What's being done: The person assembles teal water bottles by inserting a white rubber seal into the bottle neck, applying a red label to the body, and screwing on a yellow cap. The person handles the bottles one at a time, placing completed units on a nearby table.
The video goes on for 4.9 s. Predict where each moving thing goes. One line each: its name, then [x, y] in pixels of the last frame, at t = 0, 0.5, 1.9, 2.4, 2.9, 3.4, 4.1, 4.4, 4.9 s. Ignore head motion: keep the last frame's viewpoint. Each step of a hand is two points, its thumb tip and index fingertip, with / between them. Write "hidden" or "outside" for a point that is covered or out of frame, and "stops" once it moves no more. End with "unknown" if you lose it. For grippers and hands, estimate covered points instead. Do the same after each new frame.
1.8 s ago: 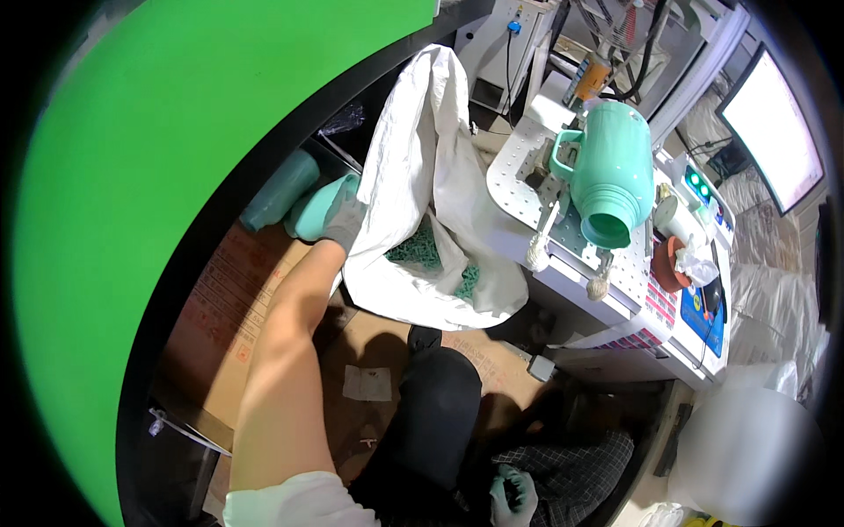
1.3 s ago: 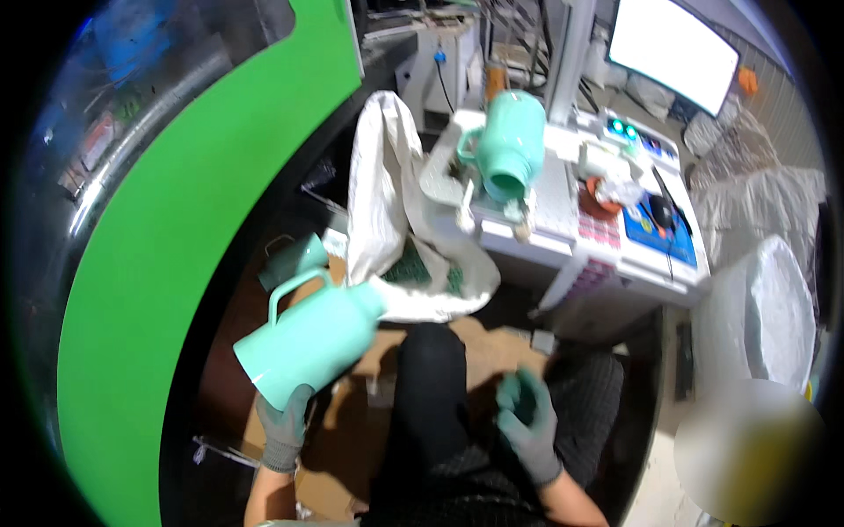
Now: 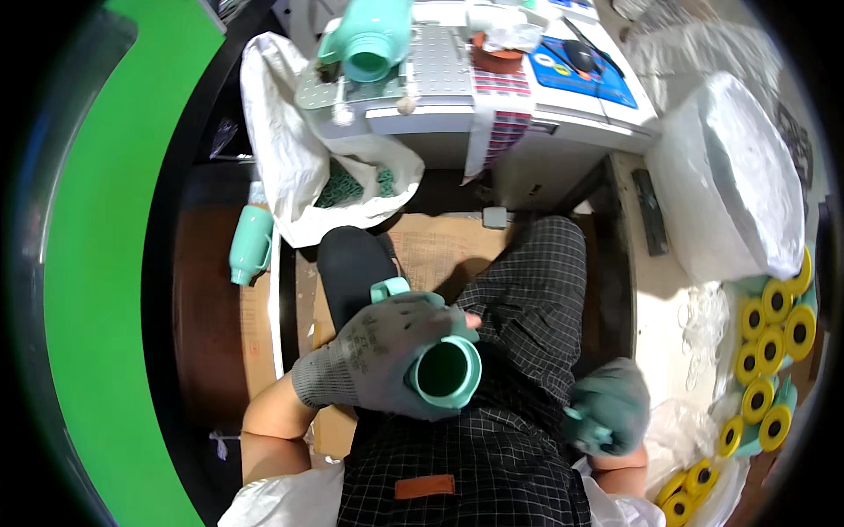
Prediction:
teal bottle with handle: [425, 345] [415, 360] [551, 386] [529, 357] [511, 349] [516, 368] [622, 296] [615, 285] [594, 304]
sheet of red labels: [501, 119] [501, 119] [501, 119] [501, 119] [501, 119] [501, 119] [492, 130] [509, 147] [508, 116]
left hand: [460, 403]/[482, 327] [426, 419]/[454, 351] [509, 355]/[496, 341] [490, 335]/[498, 309] [476, 333]/[484, 321] [507, 348]/[507, 308] [478, 201]/[467, 186] [480, 237]/[465, 210] [474, 253]/[473, 243]
right hand: [545, 404]/[542, 381] [452, 239]/[471, 213] [494, 364]/[502, 330] [442, 361]/[463, 320] [450, 363]/[460, 350] [517, 400]/[565, 361] [646, 375]/[657, 352] [614, 367]/[650, 337] [578, 380]/[630, 356]

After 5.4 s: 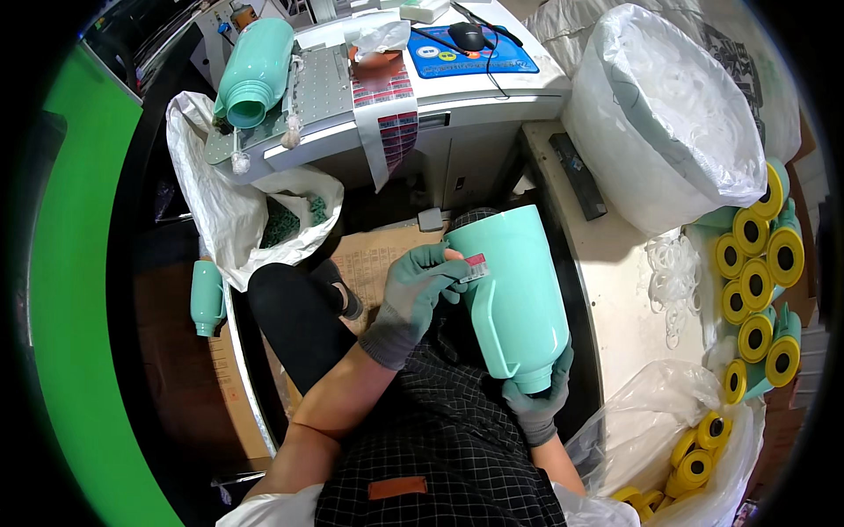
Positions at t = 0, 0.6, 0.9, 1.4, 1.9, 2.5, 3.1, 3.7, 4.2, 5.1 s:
teal bottle with handle: [512, 296] [552, 244] [498, 140] [245, 64] [255, 63] stops
teal bottle with handle: [256, 71] [256, 71] [245, 73] [327, 356] [337, 354] [370, 325] [347, 289] [415, 312] [414, 325] [404, 346]
yellow round cap: hidden hidden hidden hidden hidden hidden [569, 333] [545, 286] [501, 311] [517, 359]
small red barcode label: [473, 267] [541, 188] [462, 77] hidden hidden hidden hidden hidden hidden hidden
left hand: [457, 264]/[461, 258] [291, 150]/[267, 114] [250, 119]/[260, 86] [353, 359]/[316, 306] [348, 363]/[319, 316] [342, 294]/[335, 247] [273, 281]/[270, 259] [326, 320]/[339, 306] [320, 318]/[341, 309] [289, 298]/[307, 298]
right hand: [504, 381]/[567, 339] [552, 331]/[610, 296] [525, 237]/[594, 189] [261, 123]/[240, 77] [262, 109]/[241, 81] [660, 437]/[680, 440] [611, 345]/[609, 331] [547, 303]/[557, 275] [498, 354]/[512, 310] [667, 324]/[622, 250]

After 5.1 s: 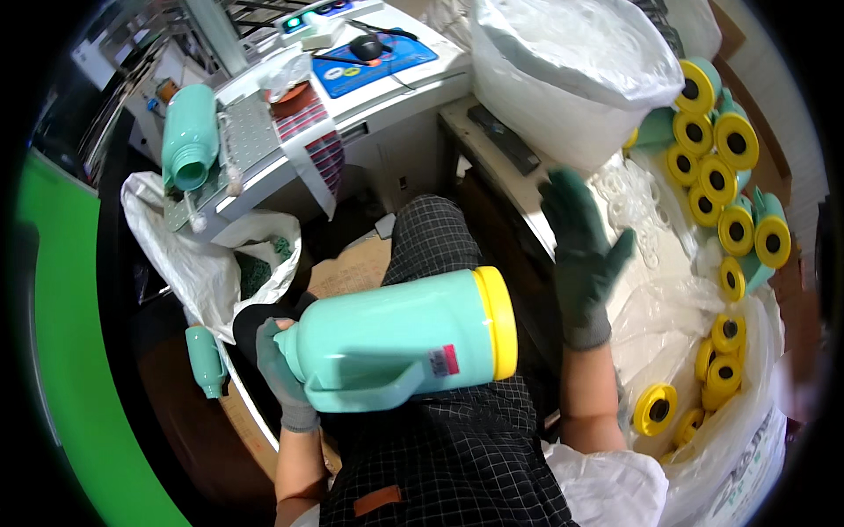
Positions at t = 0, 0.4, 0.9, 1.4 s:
teal bottle with handle: [389, 343] [411, 349] [422, 312] [723, 32]
yellow round cap: [497, 323] [526, 335] [527, 268] [689, 79]
left hand: [273, 327]/[288, 323] [276, 320]/[293, 322] [304, 325]/[297, 301] [362, 291]/[347, 240]
right hand: [617, 237]/[549, 186] [638, 284]/[548, 190] [535, 307]/[527, 264] [742, 86]/[724, 56]

